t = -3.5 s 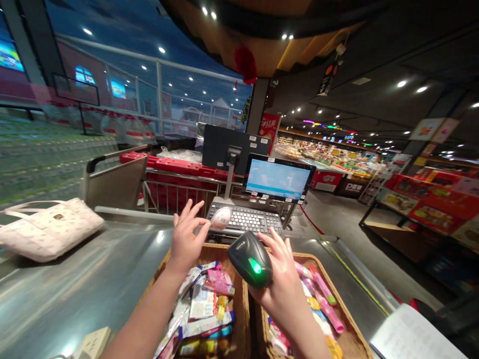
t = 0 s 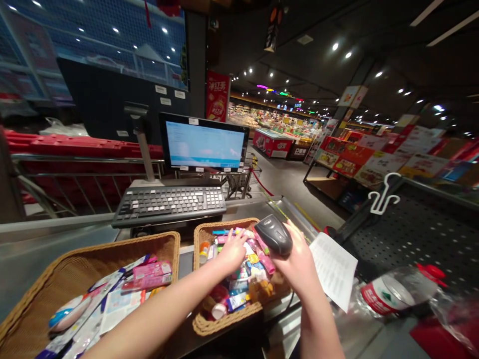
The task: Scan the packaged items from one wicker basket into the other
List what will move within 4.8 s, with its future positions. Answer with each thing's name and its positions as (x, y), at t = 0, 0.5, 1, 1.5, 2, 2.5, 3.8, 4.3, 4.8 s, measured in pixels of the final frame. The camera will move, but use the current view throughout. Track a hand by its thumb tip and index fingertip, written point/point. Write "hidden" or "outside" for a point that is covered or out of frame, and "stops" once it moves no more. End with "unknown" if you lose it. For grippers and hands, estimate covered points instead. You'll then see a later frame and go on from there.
black handheld barcode scanner: (274, 235) (276, 232) (268, 230) (225, 220) (158, 236) (125, 257) (117, 275) (107, 281) (138, 270)
yellow lollipop: hidden hidden (239, 230) (191, 211) (125, 209) (91, 214) (80, 255) (90, 280) hidden
left hand: (245, 254)/(245, 259) (243, 254)/(246, 257) (222, 235)/(221, 242) (168, 223)/(169, 230) (90, 231)/(97, 239) (49, 240)/(61, 247) (36, 285)/(45, 293) (65, 300)/(72, 310) (78, 299)/(88, 294)
right hand: (275, 250)/(274, 228) (278, 246)/(278, 224) (268, 241)/(269, 219) (227, 236)/(223, 210) (167, 255)/(157, 225) (139, 278)/(123, 247) (130, 294)/(112, 265) (123, 299)/(105, 272) (147, 290)/(134, 264)

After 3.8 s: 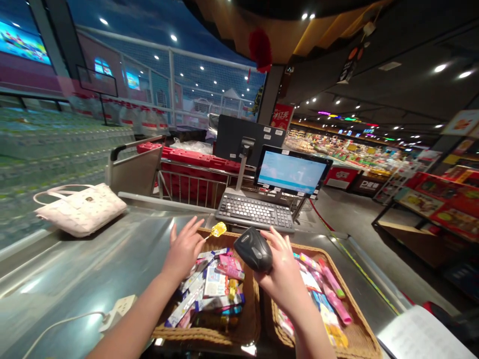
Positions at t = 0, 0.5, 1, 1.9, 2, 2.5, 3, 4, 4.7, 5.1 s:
black handheld barcode scanner: (254, 250) (245, 252) (257, 253) (357, 266) (356, 264) (348, 255) (351, 256) (328, 245) (294, 245) (285, 246)
yellow lollipop: (219, 229) (211, 248) hidden hidden hidden hidden hidden hidden hidden hidden
orange candy tube: (275, 261) (275, 261) (275, 261) (275, 261) (275, 261) (280, 260) (286, 260) (291, 223) (269, 206) (258, 206)
left hand: (203, 239)/(203, 246) (201, 255)/(202, 264) (204, 258)/(206, 258) (281, 268)/(274, 256) (286, 270)/(276, 257) (283, 264)/(279, 258) (284, 263)/(283, 259) (284, 227)/(288, 221) (257, 211)/(262, 205) (246, 212)/(250, 205)
right hand: (261, 267)/(252, 243) (254, 269)/(244, 246) (263, 270)/(255, 247) (355, 279)/(356, 255) (355, 277)/(355, 253) (351, 270)/(347, 246) (355, 272)/(349, 247) (331, 259)/(325, 234) (306, 265)/(292, 238) (294, 263)/(282, 235)

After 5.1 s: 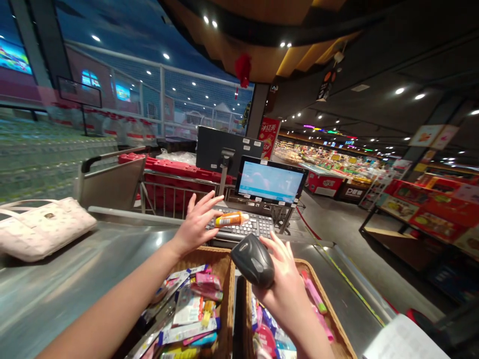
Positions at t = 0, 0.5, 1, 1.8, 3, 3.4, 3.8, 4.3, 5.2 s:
black handheld barcode scanner: (253, 261) (242, 261) (233, 267) (233, 271) (280, 295) (327, 299) (332, 293) (330, 285) (328, 283)
orange candy tube: (231, 218) (215, 227) (202, 244) (210, 267) hidden (211, 275) stops
white and red chocolate box: (294, 292) (294, 292) (294, 292) (294, 292) (294, 292) (294, 292) (294, 292) (296, 291) (285, 283)
left hand: (217, 225)/(222, 218) (199, 234)/(205, 226) (185, 253)/(191, 245) (199, 272)/(204, 267) (228, 279)/(232, 267) (283, 300)/(281, 276) (290, 309)/(286, 276) (298, 308)/(285, 280) (272, 295)/(277, 269)
right hand: (263, 280)/(250, 249) (248, 280)/(240, 255) (241, 286)/(230, 261) (239, 292)/(230, 266) (284, 315)/(283, 282) (330, 318)/(329, 289) (337, 310)/(335, 284) (335, 302)/(332, 276) (332, 299)/(331, 274)

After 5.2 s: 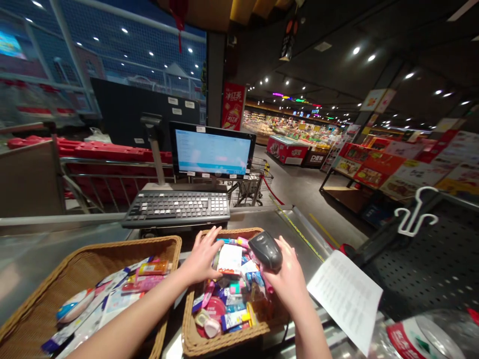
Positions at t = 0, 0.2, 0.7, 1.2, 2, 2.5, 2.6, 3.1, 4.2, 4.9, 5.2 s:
black handheld barcode scanner: (266, 251) (258, 251) (243, 248) (209, 251) (160, 252) (148, 260) (144, 262) (125, 271) (108, 279) (162, 267) (223, 251)
white and red chocolate box: (230, 259) (223, 258) (206, 238) (177, 212) (137, 211) (122, 221) (119, 226) (105, 259) (100, 288) (104, 280) (104, 280)
left hand: (218, 273)/(224, 246) (211, 272)/(216, 245) (191, 252)/(194, 225) (160, 227)/(156, 199) (116, 229)/(107, 200) (96, 241)/(85, 212) (91, 246)/(82, 216) (79, 281)/(74, 249) (67, 316)/(74, 286) (137, 295)/(147, 273) (192, 301)/(202, 275)
right hand: (267, 265)/(269, 241) (262, 265)/(262, 240) (248, 264)/(244, 237) (214, 269)/(206, 243) (169, 274)/(155, 245) (155, 282)/(143, 255) (150, 283)/(139, 258) (132, 293)/(121, 268) (109, 301)/(108, 275) (161, 288)/(159, 257) (220, 273)/(222, 245)

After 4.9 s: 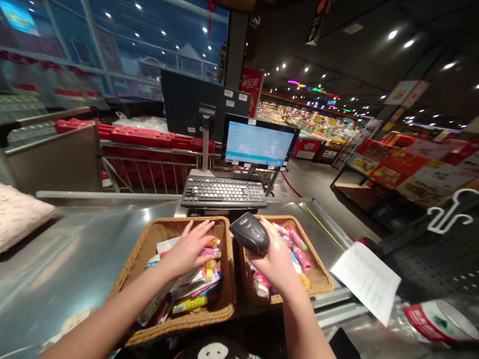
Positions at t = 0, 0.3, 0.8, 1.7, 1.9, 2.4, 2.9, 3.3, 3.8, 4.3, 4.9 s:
black handheld barcode scanner: (250, 234) (292, 228) (298, 229) (303, 230) (304, 232) (298, 232) (300, 233) (306, 236) (298, 230) (297, 228) (298, 232)
white and purple candy stick pack: hidden hidden (258, 241) (267, 249) (267, 253) (266, 255) (277, 250) (273, 250) (266, 250) stops
left hand: (213, 257)/(215, 242) (253, 266)/(256, 248) (261, 265)/(263, 257) (251, 242)/(254, 239) (253, 245)/(251, 247) (255, 249)/(255, 251) (281, 256)/(283, 253) (278, 258)/(282, 256) (264, 251)/(268, 250) unknown
right hand: (252, 249)/(247, 227) (291, 243)/(289, 223) (301, 242)/(296, 224) (306, 244)/(301, 224) (308, 247)/(303, 227) (302, 247)/(296, 229) (305, 248)/(299, 226) (309, 253)/(303, 230) (304, 244)/(297, 224) (302, 243)/(296, 224) (302, 247)/(296, 227)

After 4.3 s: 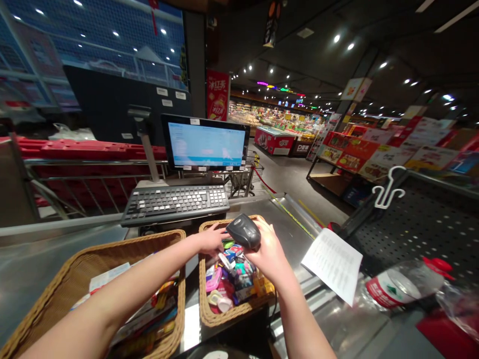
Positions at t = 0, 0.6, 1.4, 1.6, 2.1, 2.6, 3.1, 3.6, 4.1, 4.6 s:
black handheld barcode scanner: (244, 232) (244, 237) (238, 244) (233, 243) (202, 247) (170, 256) (157, 260) (152, 264) (155, 273) (155, 281)
white and purple candy stick pack: (228, 261) (226, 264) (226, 255) (215, 248) (167, 233) (129, 220) (113, 226) (116, 247) (123, 282) (117, 337)
right hand: (249, 248)/(242, 228) (248, 253)/(242, 232) (239, 260)/(238, 235) (233, 261)/(233, 236) (206, 265)/(200, 237) (178, 274)/(166, 248) (159, 277)/(154, 251) (154, 282)/(148, 256) (157, 293)/(154, 264) (156, 301)/(154, 273)

